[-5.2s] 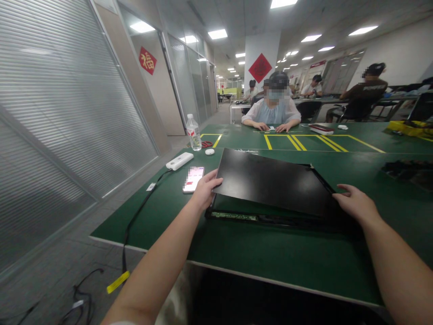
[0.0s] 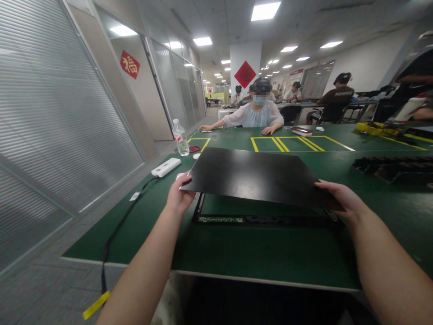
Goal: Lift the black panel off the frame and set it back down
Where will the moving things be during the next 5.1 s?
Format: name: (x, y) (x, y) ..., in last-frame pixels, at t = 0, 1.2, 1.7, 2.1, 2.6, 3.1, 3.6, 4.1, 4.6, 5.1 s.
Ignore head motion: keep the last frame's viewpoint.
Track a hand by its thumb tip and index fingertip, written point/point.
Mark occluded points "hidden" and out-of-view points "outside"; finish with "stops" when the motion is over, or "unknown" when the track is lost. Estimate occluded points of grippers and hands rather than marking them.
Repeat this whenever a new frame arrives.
black flat panel: (256, 175) (254, 182) (254, 183) (255, 183) (257, 184) (255, 185) stops
left hand: (193, 177)/(195, 164) (201, 184)/(202, 175) (204, 185)/(205, 177) (206, 186)/(207, 176) (206, 188)/(207, 180) (208, 186)/(206, 181) (206, 178)/(207, 175) (208, 182)/(206, 176) (209, 185)/(207, 177) (208, 187)/(208, 179)
right hand: (314, 186)/(309, 179) (318, 185)/(317, 185) (321, 184)/(319, 185) unknown

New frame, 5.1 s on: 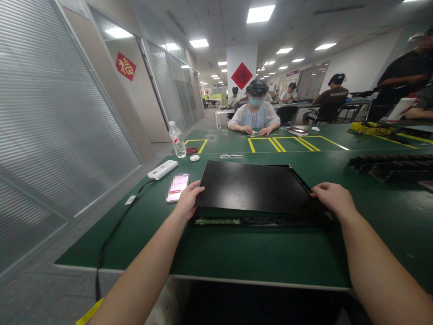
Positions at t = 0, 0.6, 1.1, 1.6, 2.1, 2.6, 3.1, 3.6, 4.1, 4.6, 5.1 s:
left hand: (205, 189)/(205, 180) (205, 192)/(205, 186) (206, 199)/(204, 196) (205, 199)/(205, 195) (206, 199)/(206, 195) (206, 200)/(208, 193) (215, 216)/(217, 201) (208, 218)/(215, 204) (208, 217)/(214, 206) (210, 212)/(213, 199) (199, 197)/(202, 185)

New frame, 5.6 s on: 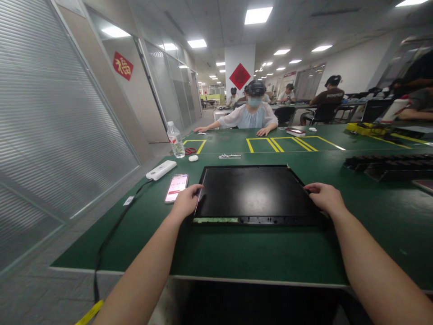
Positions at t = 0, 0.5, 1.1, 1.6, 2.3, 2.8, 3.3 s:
black flat panel: (253, 191) (253, 187) (253, 187) (255, 189) (254, 187) (257, 180) (257, 178)
left hand: (196, 199)/(204, 188) (200, 187)/(194, 180) (205, 186)/(198, 181) (207, 188)/(206, 183) (213, 194)/(210, 183) (211, 192)/(209, 175) (206, 188)/(205, 173)
right hand: (309, 196)/(304, 190) (310, 195)/(305, 191) (310, 196)/(305, 191) (310, 192)/(305, 191) (308, 192)/(305, 188) (308, 186)/(308, 188) unknown

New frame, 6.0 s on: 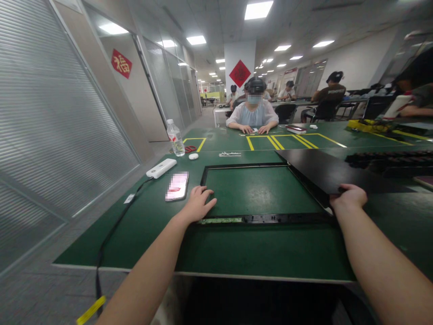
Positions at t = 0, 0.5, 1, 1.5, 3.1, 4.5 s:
black flat panel: (338, 172) (337, 171) (337, 171) hidden (248, 179) (253, 184)
left hand: (215, 199)/(213, 195) (215, 200)/(213, 195) (215, 200)/(213, 195) (213, 197)/(212, 192) (182, 178)/(182, 176) (207, 188)/(209, 177)

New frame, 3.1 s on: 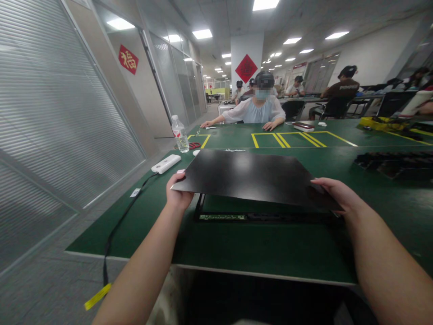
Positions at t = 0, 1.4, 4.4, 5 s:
black flat panel: (252, 177) (257, 182) (259, 186) (259, 189)
left hand: (186, 174)/(186, 172) (210, 184)/(213, 174) (210, 183)/(208, 178) (209, 192)/(209, 187)
right hand: (310, 184)/(306, 180) (319, 182)/(317, 184) (318, 185)/(315, 187) (318, 185)/(315, 188)

